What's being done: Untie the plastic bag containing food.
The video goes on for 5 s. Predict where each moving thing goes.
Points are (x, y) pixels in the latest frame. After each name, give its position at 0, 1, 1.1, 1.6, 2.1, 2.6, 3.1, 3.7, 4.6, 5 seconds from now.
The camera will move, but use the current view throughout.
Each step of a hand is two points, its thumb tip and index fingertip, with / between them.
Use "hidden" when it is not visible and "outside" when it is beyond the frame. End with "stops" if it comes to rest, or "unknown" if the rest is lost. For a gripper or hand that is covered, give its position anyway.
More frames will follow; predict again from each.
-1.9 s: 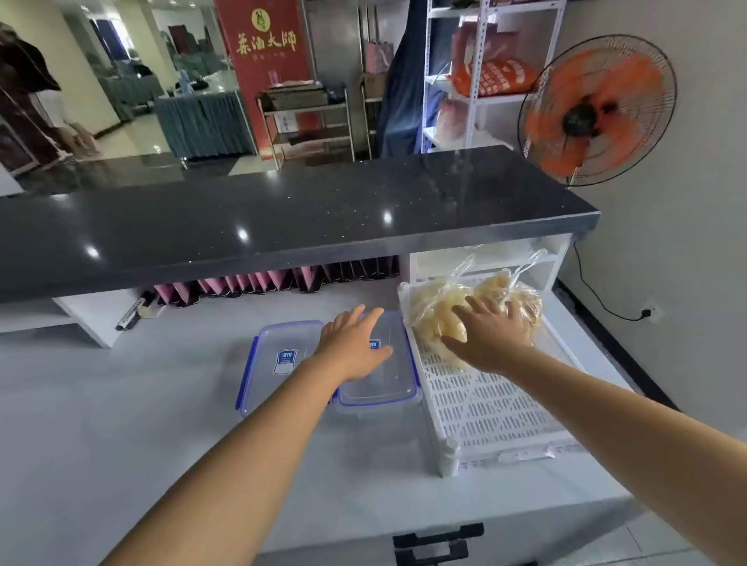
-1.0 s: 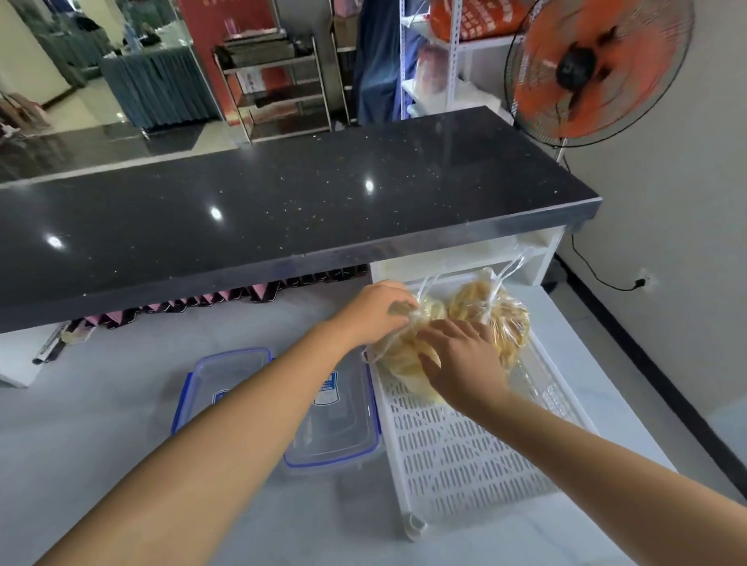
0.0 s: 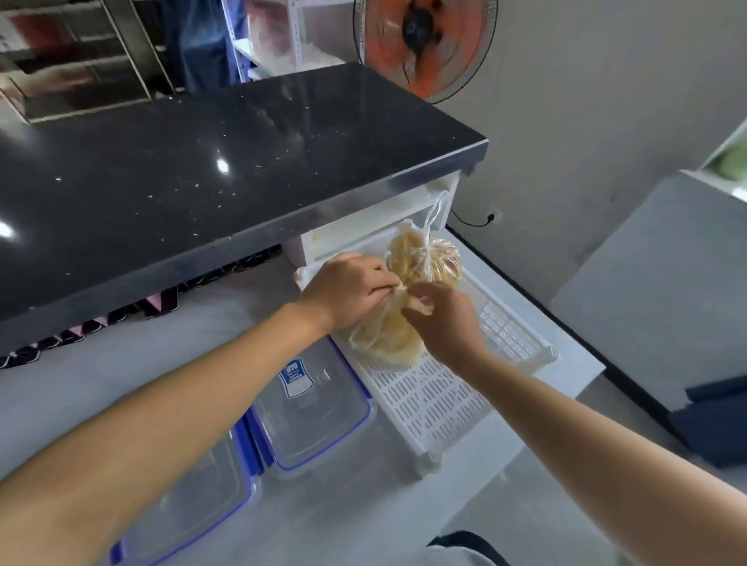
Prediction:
plastic bag of pale food chunks: (388, 329) (503, 362) (498, 361) (496, 362) (483, 368) (488, 360) (486, 362) (495, 357) (501, 349) (515, 337)
left hand: (392, 287)/(396, 286) (492, 343)/(491, 333) (499, 346)/(492, 339) (513, 368)/(483, 357) (489, 358)/(491, 349) (478, 354)/(486, 335) (503, 356)/(482, 325) (506, 313)/(502, 308) (501, 312)/(500, 271) (476, 283)/(441, 241)
right hand: (405, 306)/(405, 286) (508, 327)/(489, 324) (507, 336)/(490, 332) (527, 345)/(503, 338) (505, 344)/(499, 346) (514, 309)/(505, 312) (527, 304)/(512, 293) (525, 294)/(511, 304) (557, 252)/(541, 257) (577, 207)/(563, 202)

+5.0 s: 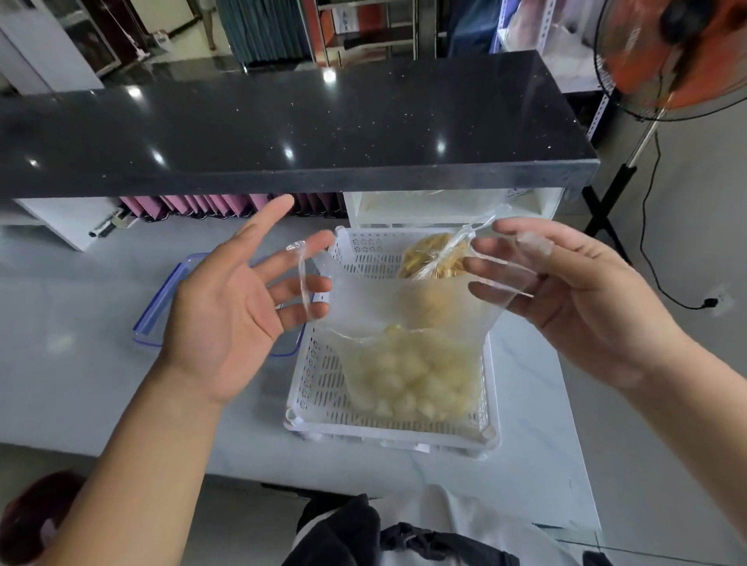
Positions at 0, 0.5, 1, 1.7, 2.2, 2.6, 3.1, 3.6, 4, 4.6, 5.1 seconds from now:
plastic bag of pale food chunks: (409, 364) (410, 381) (408, 387) stops
plastic bag of yellow food strips: (434, 263) (434, 263) (434, 263) (434, 291) (435, 292) (422, 305) (426, 308) (425, 293) (413, 297) (417, 300) (413, 289)
left hand: (263, 238)/(299, 203) (255, 316)/(307, 317) (341, 249)/(358, 243) (421, 252)/(453, 244) (425, 248)/(429, 248) (400, 277)/(406, 274) (414, 284)/(423, 277) (404, 246)/(412, 243) (362, 271)/(369, 264) (412, 245)/(414, 250) (347, 220)/(353, 233)
right hand: (521, 247)/(495, 230) (618, 281)/(519, 279) (492, 283)/(480, 270) (446, 286)/(450, 254) (454, 267)/(452, 265) (437, 276)/(432, 272) (423, 281)/(422, 279) (428, 247)/(426, 244) (448, 256)/(452, 259) (421, 258)/(420, 255) (460, 248)/(469, 250)

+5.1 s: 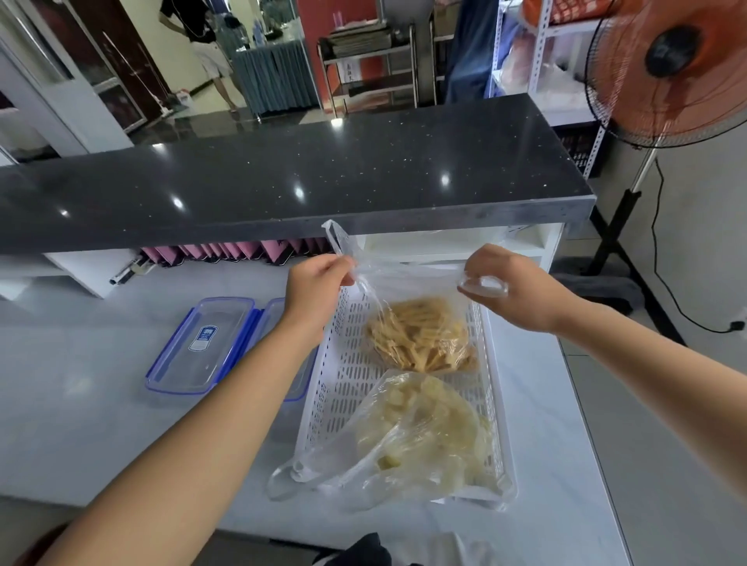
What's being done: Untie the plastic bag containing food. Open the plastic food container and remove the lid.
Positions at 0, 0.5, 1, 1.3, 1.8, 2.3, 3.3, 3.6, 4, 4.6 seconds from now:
plastic bag of yellow food strips: (420, 327) (420, 325) (421, 287) (421, 290) (418, 298) stops
clear lid with blue rim: (203, 342) (203, 342) (203, 342) (203, 342) (203, 342) (203, 342) (203, 342) (204, 335) (149, 361) (73, 395)
clear container with blue latches: (208, 351) (208, 351) (208, 351) (208, 351) (208, 351) (208, 351) (208, 351) (210, 349) (163, 371) (99, 406)
left hand: (349, 265)/(356, 277) (335, 217)/(363, 225) (320, 173)/(345, 180) (345, 185)/(359, 192) (365, 281)/(345, 220) (226, 453)/(210, 391) (69, 545)/(80, 473) (58, 474)/(66, 421) (50, 393)/(67, 359) (40, 403)/(68, 374)
right hand: (462, 288)/(471, 289) (492, 210)/(476, 225) (513, 132)/(470, 132) (511, 164)/(474, 161) (397, 250)/(383, 221) (226, 443)/(250, 369) (133, 431)/(169, 377) (158, 363)/(188, 328) (103, 384)/(139, 352) (29, 421)/(64, 381)

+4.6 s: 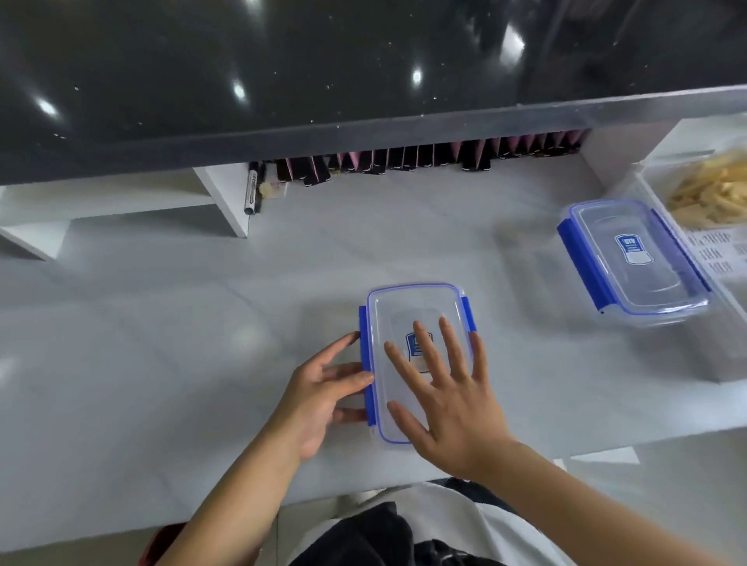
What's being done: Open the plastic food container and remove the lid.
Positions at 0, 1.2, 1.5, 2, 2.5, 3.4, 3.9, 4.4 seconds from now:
clear lid with blue rim: (420, 356) (409, 361) (419, 316) (409, 308) (345, 297) (150, 343) (144, 339) (144, 339)
clear container with blue latches: (419, 364) (412, 368) (420, 323) (394, 308) stops
left hand: (373, 376)/(364, 334) (455, 455)/(424, 341) (466, 396)/(432, 296) (435, 383)/(389, 302) (382, 383)/(326, 295) (138, 418)/(119, 341) (189, 413)/(168, 344) (406, 399)/(396, 319)
right hand: (394, 399)/(394, 341) (474, 380)/(462, 338) (495, 336)/(493, 297) (441, 380)/(440, 301) (385, 377)/(381, 285) (148, 411)/(161, 341) (221, 428)/(233, 363) (516, 395)/(546, 350)

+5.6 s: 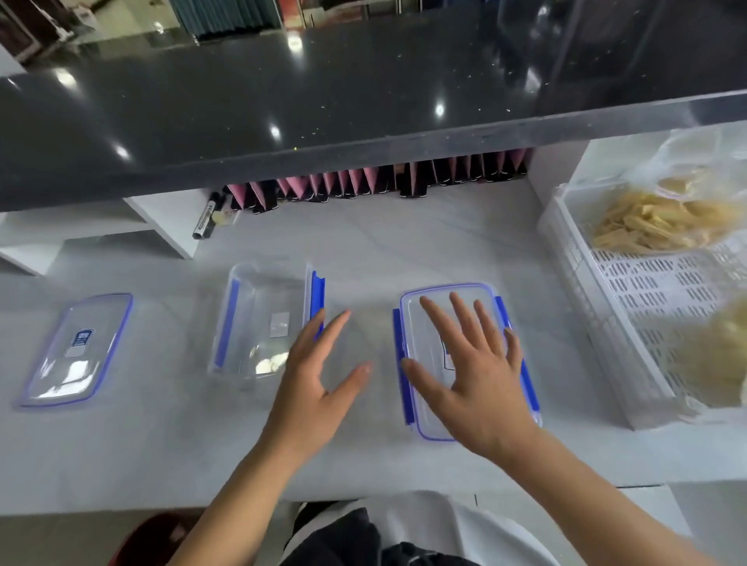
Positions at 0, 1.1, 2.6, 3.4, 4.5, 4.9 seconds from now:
clear lid with blue rim: (461, 359) (457, 362) (470, 337) (475, 285) (43, 357) (8, 354)
clear container with blue latches: (460, 369) (453, 372) (458, 354) (459, 292) stops
left hand: (370, 360)/(348, 311) (404, 374)/(408, 340) (481, 435)/(483, 318) (490, 368)/(451, 272) (94, 454)/(48, 353) (39, 426)/(32, 345)
right hand: (411, 359)/(423, 296) (427, 374)/(436, 330) (540, 364)/(547, 327) (485, 369)/(508, 287) (121, 434)/(99, 351) (67, 428)/(71, 354)

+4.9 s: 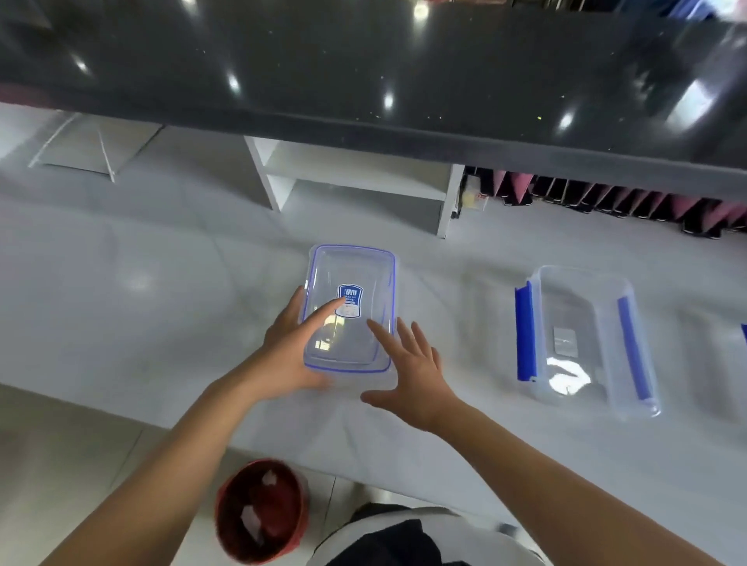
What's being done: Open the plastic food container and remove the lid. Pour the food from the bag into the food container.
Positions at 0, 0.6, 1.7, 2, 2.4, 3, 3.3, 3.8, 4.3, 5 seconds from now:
clear lid with blue rim: (350, 307) (341, 299) (367, 299) (367, 299) (367, 299) (367, 299) (367, 299) (367, 299) (367, 299) hidden
left hand: (334, 382)/(349, 299) (321, 365)/(335, 291) outside/(661, 532) outside outside outside outside unknown
right hand: (360, 393)/(370, 316) (328, 380)/(357, 311) outside outside outside outside outside unknown

